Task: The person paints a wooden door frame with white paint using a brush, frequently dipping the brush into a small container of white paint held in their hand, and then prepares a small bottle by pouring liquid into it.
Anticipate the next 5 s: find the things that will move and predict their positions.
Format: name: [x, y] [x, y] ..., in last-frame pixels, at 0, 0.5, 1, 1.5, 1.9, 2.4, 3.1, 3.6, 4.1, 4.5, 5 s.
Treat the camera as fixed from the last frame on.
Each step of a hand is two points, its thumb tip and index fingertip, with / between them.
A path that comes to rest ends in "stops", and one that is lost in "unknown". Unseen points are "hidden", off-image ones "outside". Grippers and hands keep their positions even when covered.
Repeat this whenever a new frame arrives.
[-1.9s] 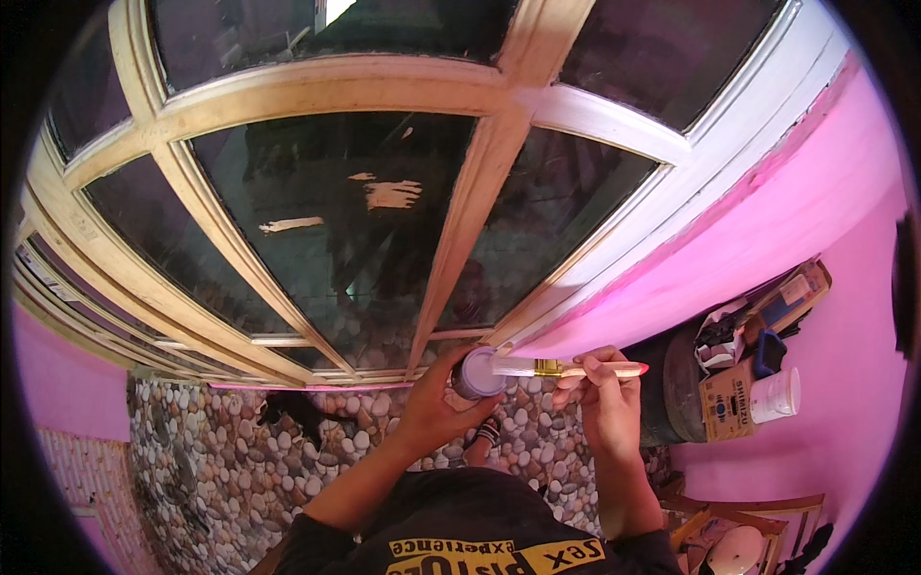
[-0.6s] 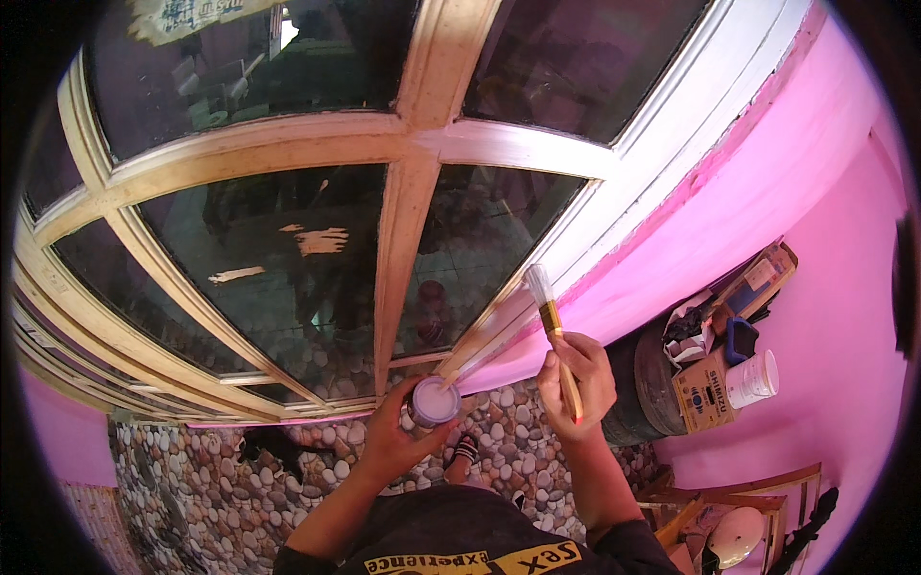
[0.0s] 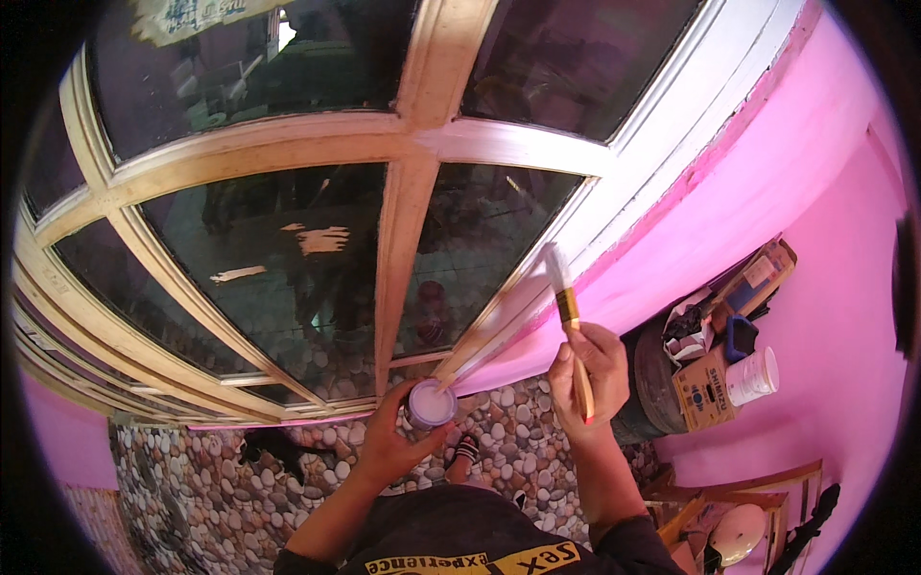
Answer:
wooden-handled paintbrush: [571, 328] [556, 338] [568, 332] [581, 321] [577, 309] [558, 341] [537, 339] [552, 390] [580, 390] [602, 401] [554, 436]
small paint container with stir stick: [430, 404] [428, 408] [431, 410] [428, 412] [426, 411] [425, 409] [415, 418] [391, 437] [429, 438] [462, 438] [468, 420]
left hand: [451, 434]/[418, 380] [449, 435]/[418, 385] [450, 437]/[420, 386] [447, 438]/[417, 387] [446, 437]/[415, 387] [444, 439]/[411, 386] [435, 445]/[403, 395] [415, 462]/[384, 414] [455, 461]/[418, 414] [486, 458]/[453, 414] [485, 448]/[459, 396]
right hand: [560, 342]/[576, 332] [544, 350]/[558, 340] [555, 340]/[570, 330] [570, 329]/[586, 320] [564, 318]/[580, 308] [544, 354]/[559, 341] [530, 350]/[541, 342] [551, 394]/[556, 386] [593, 394]/[587, 385] [617, 404]/[611, 396] [550, 438]/[554, 428]

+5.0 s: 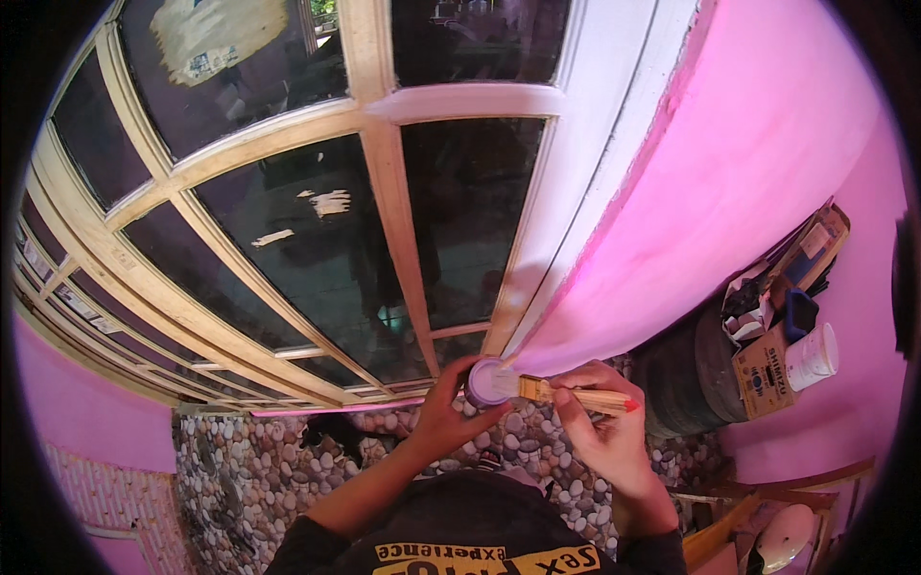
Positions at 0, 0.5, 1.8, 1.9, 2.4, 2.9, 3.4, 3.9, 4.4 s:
wooden-handled paintbrush: [560, 392] [512, 383] [567, 353] [568, 350] [559, 347] [563, 340] [606, 296] [605, 219] [591, 215]
small paint container with stir stick: [491, 382] [466, 378] [483, 352] [484, 351] [483, 346] [483, 343] [481, 346] [459, 358] [451, 362]
left hand: [507, 413]/[481, 358] [486, 409]/[464, 348] [501, 383]/[481, 324] [502, 383]/[480, 323] [502, 377]/[478, 321] [500, 375]/[479, 317] [498, 375]/[477, 318] [478, 388]/[454, 332] [471, 391]/[446, 337]
right hand: [556, 395]/[560, 384] [507, 385]/[512, 375] [604, 341]/[588, 352] [604, 338]/[588, 349] [588, 340]/[576, 344] [592, 334]/[577, 333] [631, 302]/[614, 295] [593, 239]/[615, 224] [576, 231]/[594, 219]

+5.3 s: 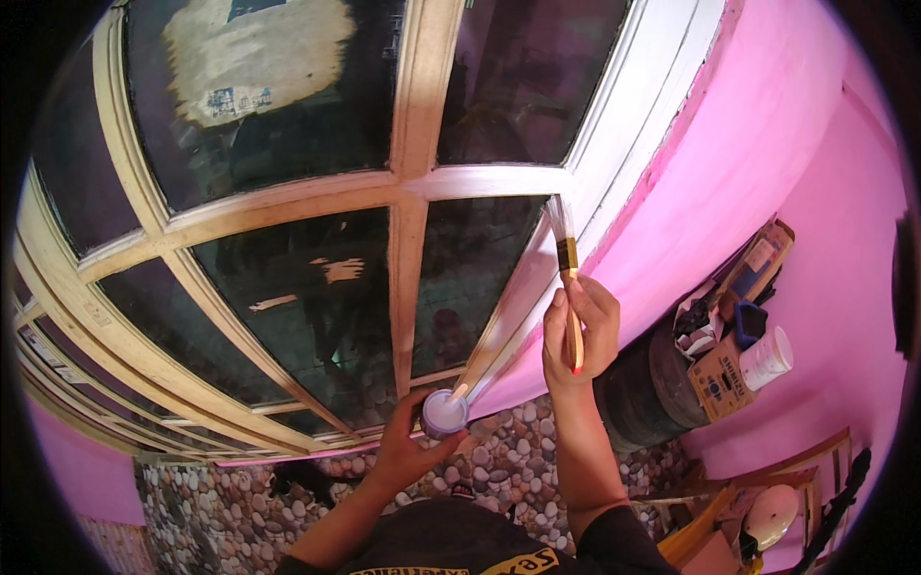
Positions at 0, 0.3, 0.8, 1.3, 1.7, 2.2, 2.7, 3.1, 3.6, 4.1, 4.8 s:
wooden-handled paintbrush: [570, 280] [568, 281] [578, 279] [568, 287] [574, 286] [575, 297] [578, 286] [560, 303] [530, 339] [537, 331] [532, 336]
left hand: [465, 439]/[434, 392] [463, 438]/[434, 391] [464, 436]/[436, 388] [465, 437]/[437, 388] [463, 441]/[434, 391] [459, 445]/[427, 395] [456, 446]/[425, 397] [455, 449]/[422, 400] stops
right hand: [558, 291]/[574, 284] [556, 292]/[573, 285] [566, 291]/[582, 284] [556, 298]/[573, 291] [564, 296]/[581, 289] [563, 308]/[579, 298] [564, 294]/[581, 286] [553, 308]/[565, 303] [528, 348]/[533, 341] stops

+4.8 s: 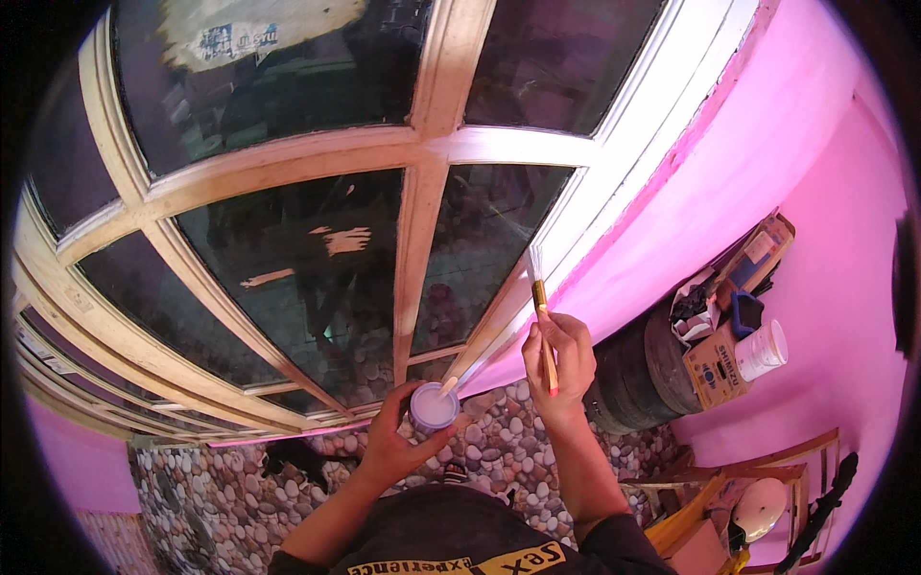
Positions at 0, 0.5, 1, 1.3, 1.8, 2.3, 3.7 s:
wooden-handled paintbrush: [543, 316] [547, 310] [580, 321] [593, 314] [573, 302] [568, 307] [549, 315]
right hand: [536, 327]/[546, 318] [539, 323]/[551, 311] [581, 329]/[584, 320] [603, 320]/[602, 315] [576, 307]/[581, 303] [567, 313]/[577, 307] [538, 316]/[546, 311]

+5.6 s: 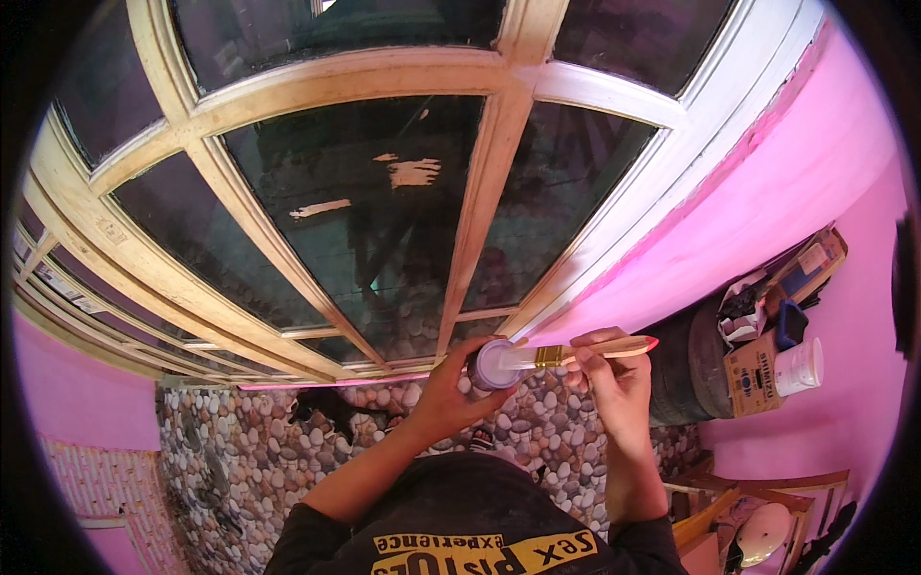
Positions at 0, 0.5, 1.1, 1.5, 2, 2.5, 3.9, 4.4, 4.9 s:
wooden-handled paintbrush: [576, 354] [585, 354] [619, 292] [615, 300] [646, 267] [652, 256] [598, 303] [591, 310] [583, 314]
small paint container with stir stick: [495, 365] [511, 358] [487, 367] [478, 370] [479, 371] [476, 374] [469, 376] stops
left hand: [512, 394]/[495, 338] [525, 388]/[508, 330] [504, 396]/[483, 342] [493, 399]/[470, 344] [495, 401]/[472, 346] [493, 405]/[469, 349] [486, 407]/[461, 351] stops
right hand: [582, 349]/[576, 345] [609, 346]/[596, 351] [621, 291]/[622, 287] [613, 303]/[611, 303] [641, 267]/[638, 267] [643, 252]/[647, 250] [591, 304]/[600, 296] [584, 311]/[593, 304] [578, 314]/[584, 309]

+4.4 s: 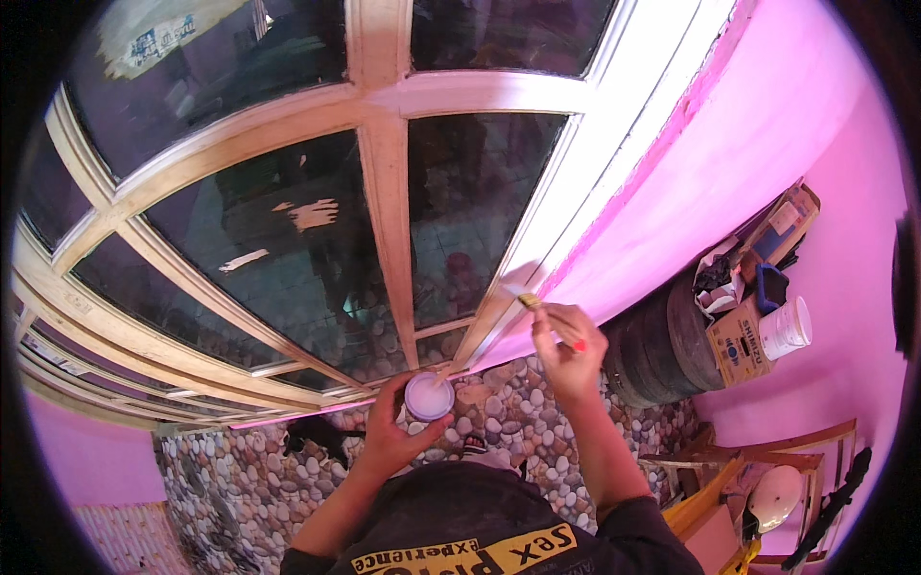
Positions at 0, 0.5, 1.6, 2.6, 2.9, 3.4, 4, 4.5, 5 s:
wooden-handled paintbrush: [543, 313] [536, 318] [527, 309] [550, 294] [549, 310] [577, 317] [560, 293] [562, 290] [552, 297]
right hand: [535, 316]/[544, 307] [531, 319]/[537, 313] [519, 314]/[526, 305] [541, 296]/[547, 288] [542, 312]/[550, 304] [584, 312]/[581, 313] [562, 282]/[564, 295] [559, 284]/[550, 303] [552, 287]/[555, 302]

